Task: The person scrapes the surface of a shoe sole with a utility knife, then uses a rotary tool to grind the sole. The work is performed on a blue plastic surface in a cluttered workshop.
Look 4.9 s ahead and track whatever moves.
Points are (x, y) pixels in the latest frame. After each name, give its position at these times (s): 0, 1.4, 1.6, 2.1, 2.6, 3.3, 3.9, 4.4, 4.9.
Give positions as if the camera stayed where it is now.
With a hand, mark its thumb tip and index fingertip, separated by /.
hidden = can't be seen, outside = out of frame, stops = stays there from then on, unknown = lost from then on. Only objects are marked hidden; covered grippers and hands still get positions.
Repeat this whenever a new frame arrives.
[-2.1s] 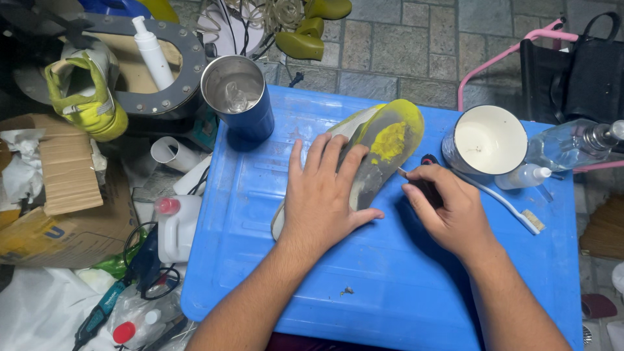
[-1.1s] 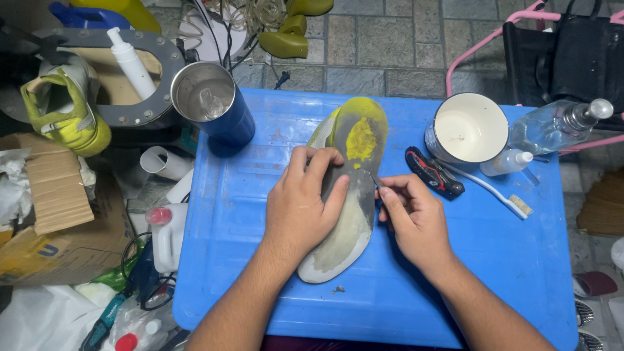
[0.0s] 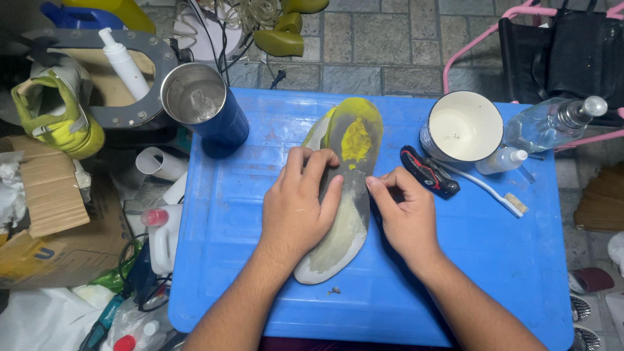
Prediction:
grey and yellow sneaker with worn bare sole: (339, 190) (339, 191) (339, 191) (339, 191) (340, 190) (315, 172) (305, 180) stops
slim utility knife with red end: (392, 191) (391, 193) (392, 192) (391, 194) (398, 193) (413, 187) (389, 219) (376, 220) (371, 222)
left hand: (339, 181)/(334, 162) (337, 180)/(333, 161) (335, 180)/(332, 162) (334, 179)/(331, 161) (337, 179)/(333, 159) (323, 223)/(320, 148) (300, 183)/(313, 165) (298, 181)/(312, 165) (296, 180)/(312, 164)
right hand: (370, 183)/(377, 194) (379, 189)/(378, 190) (378, 186)/(379, 188) (370, 184)/(376, 193) (377, 182)/(383, 190) (401, 189)/(406, 181) (352, 231)/(344, 213) (339, 228)/(331, 209) (338, 232)/(319, 205)

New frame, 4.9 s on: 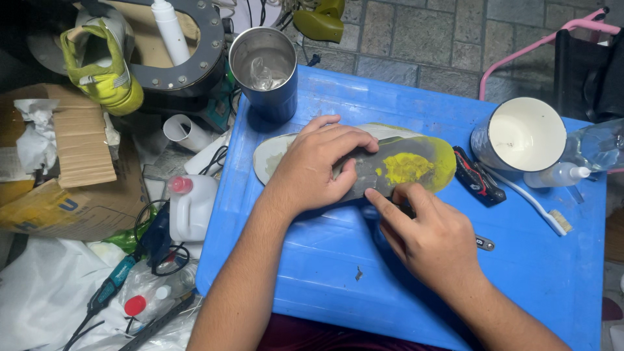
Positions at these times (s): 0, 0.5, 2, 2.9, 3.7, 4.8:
slim utility knife with red end: (424, 217) (415, 216) (438, 203) (438, 206) (437, 207) (444, 204)
left hand: (349, 164)/(369, 149) (349, 163)/(369, 148) (357, 206)/(354, 188) (369, 199)/(358, 178) (356, 206)/(352, 191) (363, 207)/(359, 193)
right hand: (383, 224)/(370, 192) (377, 223)/(364, 194) (426, 177)/(438, 143) (427, 181)/(432, 158) (429, 179)/(431, 157) (425, 181)/(428, 150)

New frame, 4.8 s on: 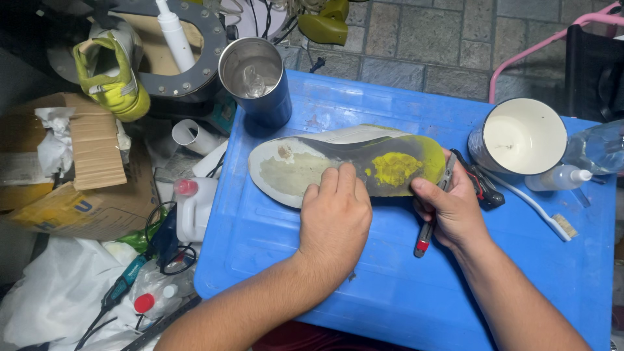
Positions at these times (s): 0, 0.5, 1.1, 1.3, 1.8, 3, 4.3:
grey and yellow sneaker with worn bare sole: (348, 164) (347, 164) (349, 165) (348, 164) (349, 164) (346, 169) (363, 174)
slim utility knife with red end: (436, 205) (438, 205) (438, 205) (438, 205) (439, 205) (444, 203) (464, 195)
left hand: (353, 207)/(349, 194) (355, 201)/(348, 192) (364, 200)/(355, 195) (364, 200)/(357, 199) (366, 196)/(356, 190) (407, 168)/(406, 155) (404, 206)/(406, 139)
right hand: (416, 181)/(421, 150) (415, 183)/(422, 150) (417, 182)/(425, 151) (416, 183)/(424, 152) (415, 186)/(424, 149) (428, 181)/(436, 154) (429, 198)/(418, 170)

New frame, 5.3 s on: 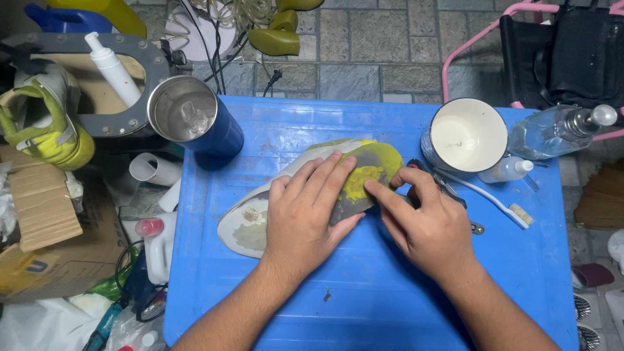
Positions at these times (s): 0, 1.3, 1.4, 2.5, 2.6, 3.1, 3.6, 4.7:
slim utility knife with red end: (417, 203) (406, 216) (405, 213) (423, 203) (422, 202) (419, 195) (420, 200) (404, 205)
left hand: (360, 222)/(349, 159) (354, 224)/(346, 156) (354, 223)/(346, 157) (359, 220)/(345, 157) (360, 221)/(346, 157) (361, 219)/(347, 155) (362, 218)/(350, 156) (327, 196)/(320, 162)
right hand: (383, 211)/(371, 184) (369, 226)/(356, 202) (370, 225)/(356, 203) (390, 200)/(386, 178) (389, 201)/(383, 176) (389, 201)/(381, 173) (394, 191)/(407, 170) (391, 204)/(400, 196)

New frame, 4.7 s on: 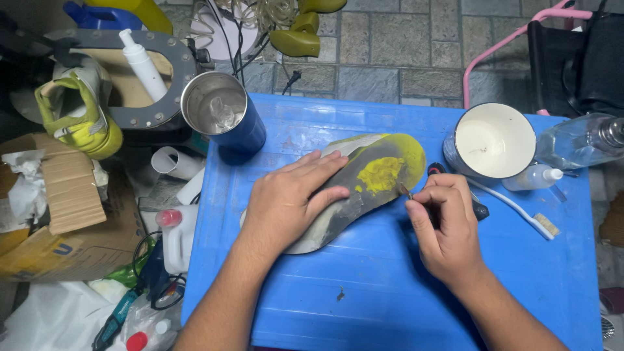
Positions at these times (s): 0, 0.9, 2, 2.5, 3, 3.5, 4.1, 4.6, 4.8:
slim utility knife with red end: (425, 206) (388, 232) (380, 225) (386, 225) (385, 225) (378, 226) (376, 227) (390, 223) (414, 222)
left hand: (348, 193)/(342, 160) (336, 183)/(333, 165) (335, 182)/(336, 164) (335, 181)/(336, 165) (335, 180)/(336, 165) (333, 180)/(337, 164) (334, 179)/(336, 164) (337, 217)/(332, 166) (334, 205)/(337, 164)
right hand: (411, 204)/(421, 197) (369, 242)/(357, 217) (361, 241)/(341, 210) (366, 234)/(347, 214) (371, 232)/(345, 209) (366, 227)/(337, 207) (366, 226)/(344, 204) (387, 221)/(395, 209) (401, 225)/(420, 206)

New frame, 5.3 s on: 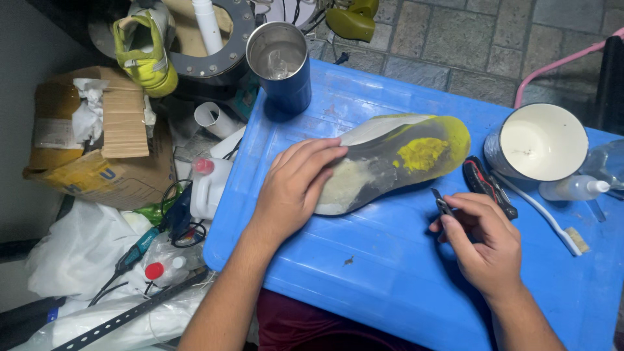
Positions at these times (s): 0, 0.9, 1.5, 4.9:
grey and yellow sneaker with worn bare sole: (375, 163) (385, 162) (395, 164) (418, 181)
slim utility knife with red end: (450, 216) (430, 219) (415, 210) hidden
teal corded rotary tool: (137, 252) (137, 252) (137, 252) (162, 210)
left hand: (332, 174)/(340, 149) (368, 228)/(355, 171) (369, 234)/(341, 156) (179, 226)/(170, 234)
right hand: (447, 219)/(447, 202) (393, 226)/(393, 211) (391, 227)/(367, 201) (431, 199)/(435, 186)

